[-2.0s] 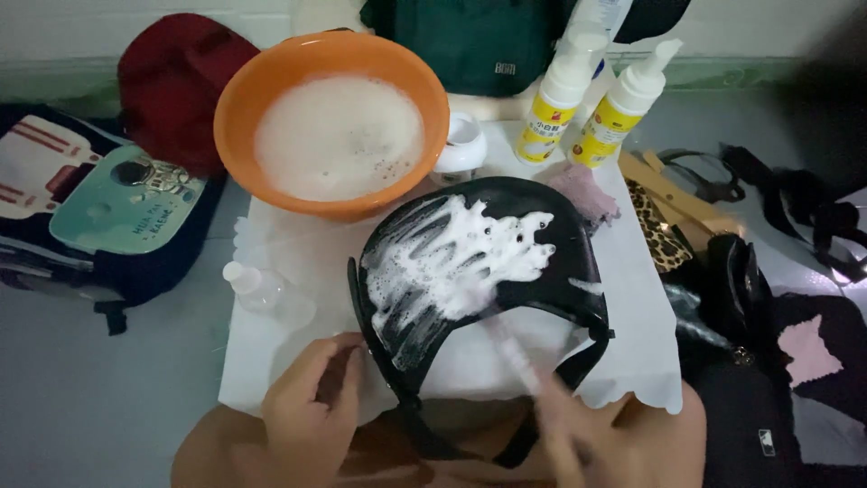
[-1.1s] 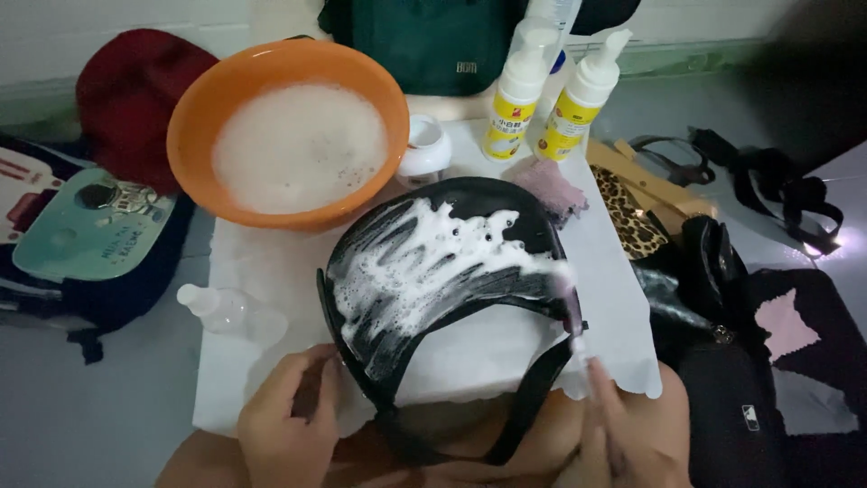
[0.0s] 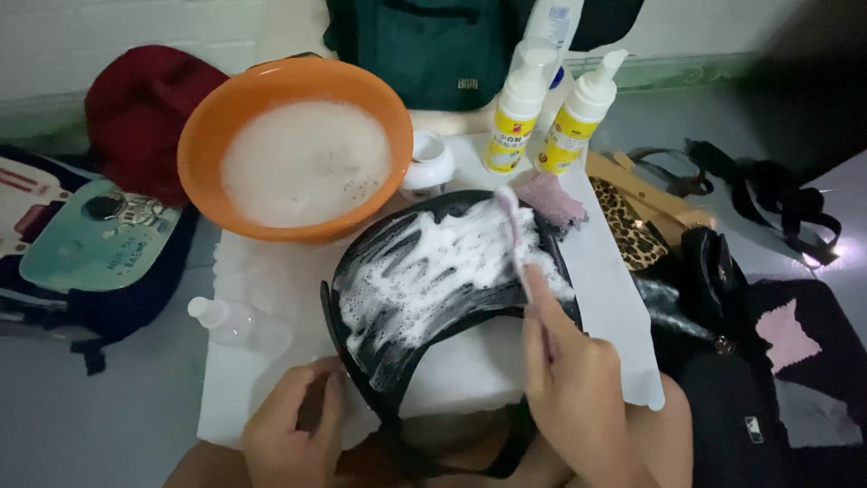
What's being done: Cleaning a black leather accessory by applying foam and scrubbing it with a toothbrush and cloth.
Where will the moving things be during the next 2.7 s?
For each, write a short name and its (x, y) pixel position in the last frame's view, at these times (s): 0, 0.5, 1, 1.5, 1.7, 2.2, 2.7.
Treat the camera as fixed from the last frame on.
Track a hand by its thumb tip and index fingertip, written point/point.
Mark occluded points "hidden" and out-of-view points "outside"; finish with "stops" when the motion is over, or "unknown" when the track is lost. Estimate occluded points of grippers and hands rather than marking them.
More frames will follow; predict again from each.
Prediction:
pink and white toothbrush: (523, 264) (490, 274) (482, 340) (466, 371) (466, 368) (475, 368) (468, 405)
right hand: (520, 347)/(513, 290) (506, 342)/(494, 280) (553, 405)/(503, 331) (577, 402)/(575, 383) (529, 425)/(498, 381) (522, 443)/(507, 393) (510, 443)/(504, 393)

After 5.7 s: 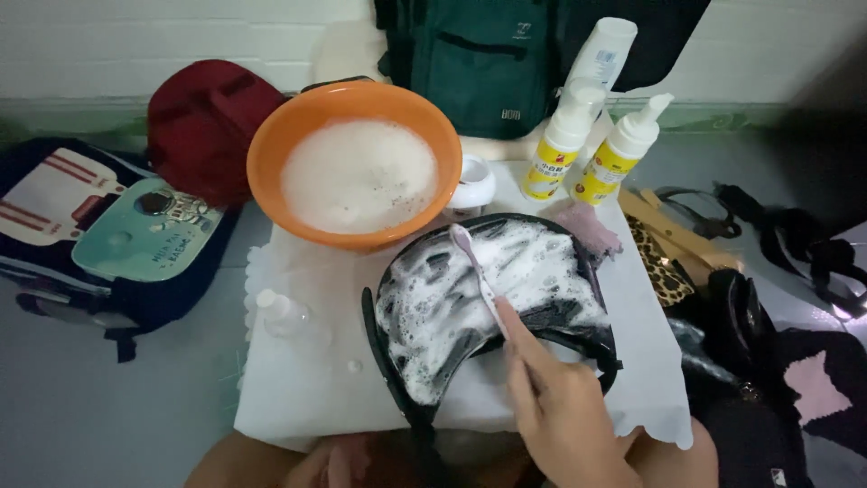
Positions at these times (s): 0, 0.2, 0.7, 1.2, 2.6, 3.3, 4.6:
pink and white toothbrush: (488, 296) (518, 307) (542, 381) (547, 390) (556, 346) (522, 254) (438, 292)
left hand: (340, 445)/(358, 441) (353, 446)/(371, 446) (360, 458)/(374, 466) (572, 449)/(573, 442) (527, 359)/(522, 351) (513, 295)/(522, 268) (425, 326)/(431, 299)
right hand: (509, 382)/(491, 312) (534, 393)/(517, 324) (565, 459)/(549, 397) (552, 482)/(560, 421) (664, 306)/(666, 286) (662, 305)/(660, 290) (658, 308)/(656, 296)

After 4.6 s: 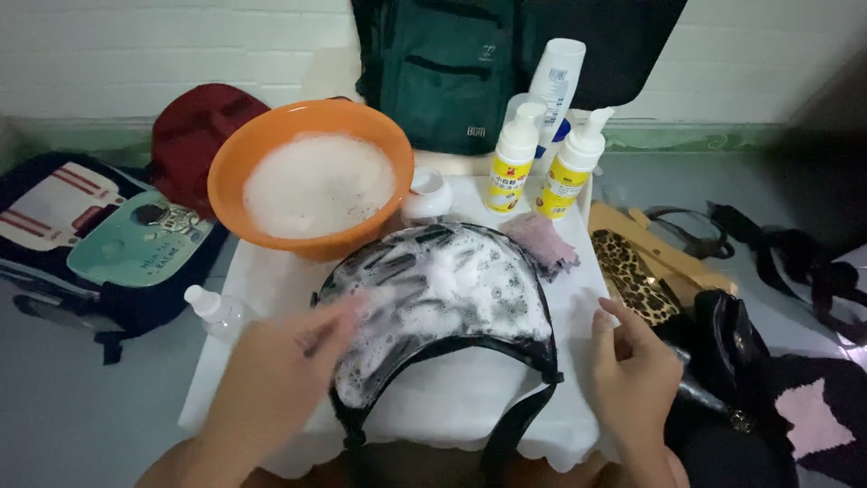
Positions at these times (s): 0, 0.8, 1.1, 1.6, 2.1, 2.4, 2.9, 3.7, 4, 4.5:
pink and white toothbrush: (368, 301) (324, 353) (276, 365) (351, 310) (415, 289) (420, 291) (339, 303) (339, 306) (345, 308) (398, 328)
pink and grey cleaning cloth: (543, 243) (543, 243) (543, 243) (543, 243) (543, 243) (543, 243) (543, 243) (537, 240) (626, 257) (405, 455)
left hand: (350, 333)/(364, 308) (289, 368)/(297, 354) (266, 411)/(282, 393) (337, 335)/(349, 313) (385, 294)/(398, 277) (396, 309)/(413, 287) (311, 324)/(337, 311) (301, 360)/(349, 366) (324, 364)/(361, 371) (377, 380)/(415, 387)
right hand: (602, 323)/(604, 311) (602, 323)/(602, 312) (600, 322)/(602, 312) (602, 321)/(602, 311) (602, 324)/(603, 313) (602, 323)/(604, 314) (600, 322)/(601, 313) (540, 272)/(532, 236) (625, 296)/(627, 259) (415, 474)/(412, 458)

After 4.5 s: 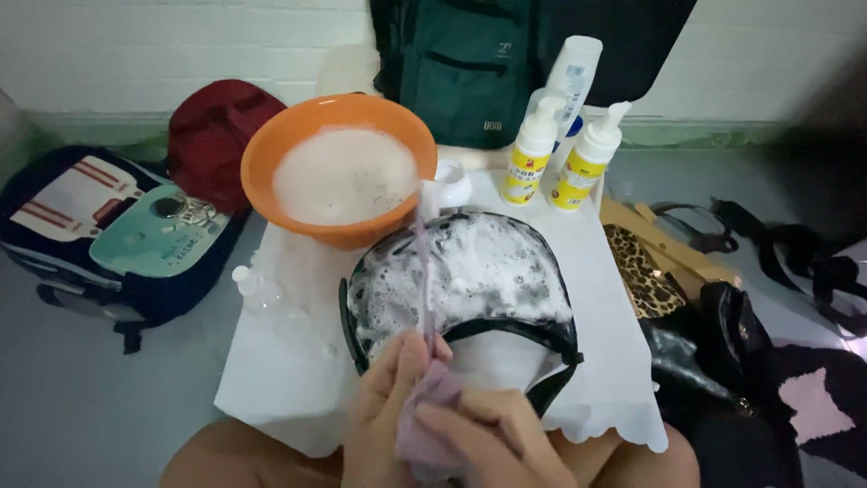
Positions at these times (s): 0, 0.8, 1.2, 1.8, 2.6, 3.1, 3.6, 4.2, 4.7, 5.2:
pink and white toothbrush: (428, 298) (390, 310) (418, 320) (301, 391) (279, 401) (286, 366) (296, 356) (299, 326) (349, 301) (346, 290)
pink and grey cleaning cloth: (431, 420) (526, 426) (433, 455) (584, 268) stops
left hand: (410, 345)/(444, 352) (395, 382)/(425, 393) (417, 380)/(450, 383) (260, 405)/(274, 397) (233, 391)/(249, 389) (243, 383)/(265, 382) (245, 359)/(263, 356) (269, 339)/(291, 333) (314, 313)/(330, 300) (330, 301)/(349, 289)
right hand: (446, 430)/(442, 417) (557, 413)/(551, 388) (459, 478)/(455, 475) (595, 287)/(587, 253) (593, 301)/(582, 263) (592, 298)/(587, 264) (594, 298)/(590, 265) (590, 299)/(587, 266) (593, 296)/(587, 264) (585, 292)/(589, 258)

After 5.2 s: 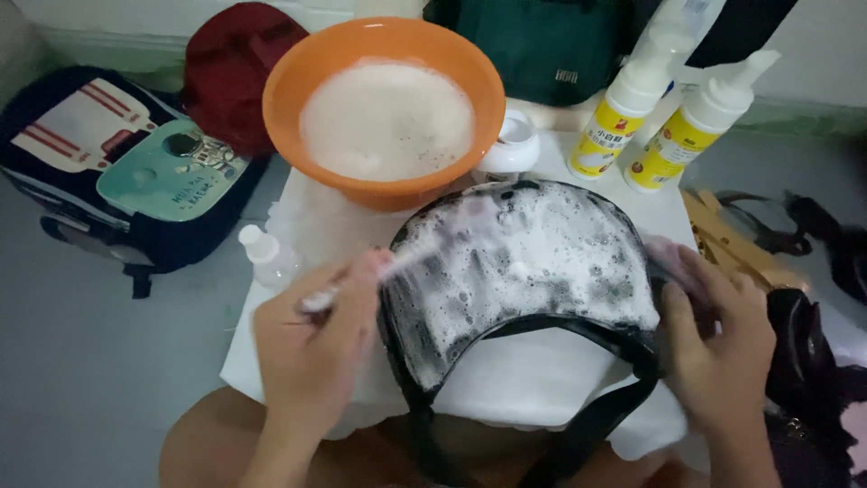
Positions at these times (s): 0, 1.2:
pink and grey cleaning cloth: (669, 267) (725, 292)
right hand: (676, 297)/(685, 257) (810, 98)/(808, 78)

